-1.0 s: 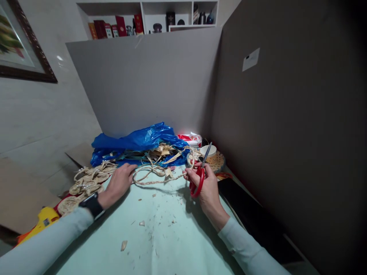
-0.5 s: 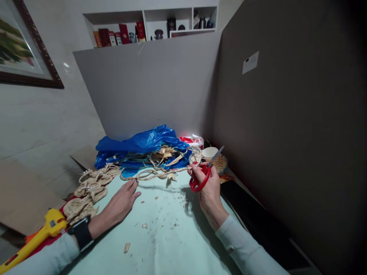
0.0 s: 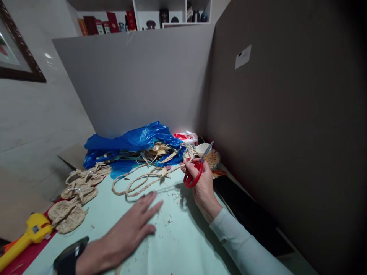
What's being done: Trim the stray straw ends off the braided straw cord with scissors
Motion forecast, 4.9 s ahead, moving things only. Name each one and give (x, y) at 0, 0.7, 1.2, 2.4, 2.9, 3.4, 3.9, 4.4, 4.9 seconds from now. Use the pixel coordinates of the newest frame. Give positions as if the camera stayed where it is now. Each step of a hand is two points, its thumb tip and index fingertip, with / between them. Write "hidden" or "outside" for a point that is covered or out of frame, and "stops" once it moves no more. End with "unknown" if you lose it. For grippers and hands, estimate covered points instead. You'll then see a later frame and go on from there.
red-handled scissors: (198, 167) (205, 164) (208, 163) (209, 165) (204, 166) (195, 169) (179, 182) (173, 188) (170, 187)
braided straw cord: (146, 181) (151, 173) (162, 181) (163, 190) (157, 193) (160, 184) (158, 192) (153, 196) (149, 192)
left hand: (155, 227)/(162, 202) (134, 186)/(135, 176) (155, 205)/(156, 188) (96, 264)/(104, 228) outside unknown
right hand: (185, 160)/(195, 161) (193, 157)/(203, 158) (196, 157)/(205, 158) (195, 159)/(205, 160) (190, 161)/(200, 160) (184, 164)/(194, 163) (162, 181)/(173, 175) (155, 185)/(165, 181) (153, 187)/(163, 182)

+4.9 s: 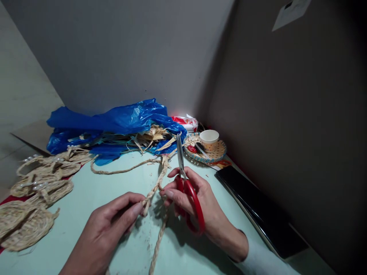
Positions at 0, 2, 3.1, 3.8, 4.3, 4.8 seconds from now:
red-handled scissors: (185, 188) (172, 197) (167, 202) (170, 198) (170, 201) (192, 185)
braided straw cord: (153, 193) hidden (142, 196) (146, 197) (147, 196) (159, 199)
right hand: (163, 189)/(171, 179) (182, 203)/(174, 204) (177, 213)/(166, 190) (181, 204)/(169, 187) (176, 199)/(171, 195) (174, 183)/(180, 182)

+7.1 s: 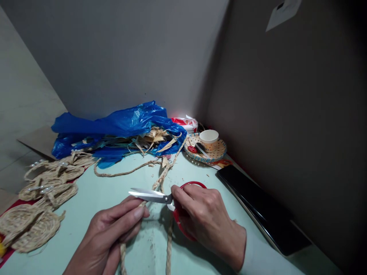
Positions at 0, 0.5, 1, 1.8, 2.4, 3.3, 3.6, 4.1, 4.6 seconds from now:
red-handled scissors: (171, 200) (172, 201) (176, 199) (198, 180) (195, 187) (169, 197) (170, 199) (193, 183) (200, 178)
braided straw cord: (153, 191) (152, 188) (153, 192) (170, 200) (167, 205) (148, 188) (150, 185) (160, 193) (166, 199)
left hand: (148, 212)/(144, 204) (145, 204)/(143, 195) (148, 205)/(144, 193) unknown
right hand: (181, 202)/(173, 199) (186, 213)/(173, 200) (187, 210)/(179, 208) (181, 182)/(192, 173) (172, 191)/(186, 175) (175, 207)/(168, 192) (177, 199)/(171, 194) (178, 179)/(183, 180) (182, 176)/(188, 170)

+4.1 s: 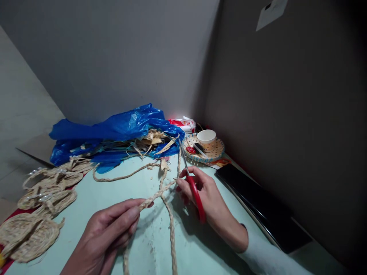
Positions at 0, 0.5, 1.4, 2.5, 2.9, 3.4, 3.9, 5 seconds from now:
red-handled scissors: (191, 184) (196, 179) (192, 182) (165, 205) (178, 197) (201, 178) (208, 173) (181, 187)
braided straw cord: (157, 196) (164, 202) (150, 196) (147, 192) (148, 194) (168, 204) (152, 184) (134, 204)
left hand: (145, 209)/(142, 200) (149, 218)/(155, 214) (146, 205)/(141, 218) (140, 208)/(137, 202) (141, 210)/(139, 206) unknown
right hand: (175, 181)/(181, 182) (178, 178)/(186, 171) (176, 184)/(183, 178) (176, 205)/(167, 196) (172, 196)/(170, 197) (183, 171)/(189, 171) (191, 163)/(194, 164) (174, 193)/(181, 193)

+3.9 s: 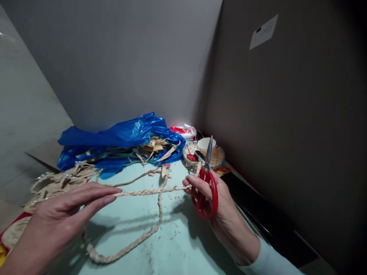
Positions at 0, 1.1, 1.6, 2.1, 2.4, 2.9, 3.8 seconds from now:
red-handled scissors: (206, 182) (180, 195) (172, 207) (165, 213) (165, 213) (164, 215) (164, 217)
braided straw cord: (153, 192) (135, 210) (136, 209) (134, 209) (134, 209) (131, 210) (128, 215)
left hand: (113, 195)/(112, 193) (115, 202)/(112, 214) (121, 204)/(119, 214) (122, 205)/(126, 212) (123, 206)/(124, 212) (123, 206)/(124, 211) (119, 208)/(122, 212)
right hand: (190, 172)/(193, 172) (173, 201)/(180, 201) (177, 215)/(169, 194) (175, 222)/(164, 211) (175, 219)/(165, 211) (176, 218)/(165, 210) (176, 217)/(164, 206)

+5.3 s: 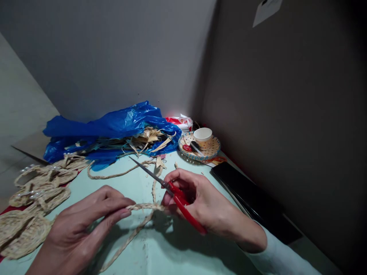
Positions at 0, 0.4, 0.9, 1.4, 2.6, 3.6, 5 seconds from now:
red-handled scissors: (173, 192) (173, 191) (171, 185) (157, 207) (177, 196) (178, 190) (184, 186)
braided straw cord: (148, 206) (146, 206) (149, 209) (127, 196) (141, 202) (140, 204) (156, 201)
left hand: (132, 208)/(135, 216) (130, 210)/(135, 214) (142, 205)/(145, 220) (119, 200)/(120, 201) (125, 208)/(130, 212) (122, 203)/(122, 222) (149, 208)/(152, 211)
right hand: (157, 218)/(165, 190) (157, 212)/(167, 188) (166, 200)/(167, 185) (166, 221)/(163, 216) (155, 191)/(158, 189) (154, 198)/(169, 181) (163, 187)/(174, 175)

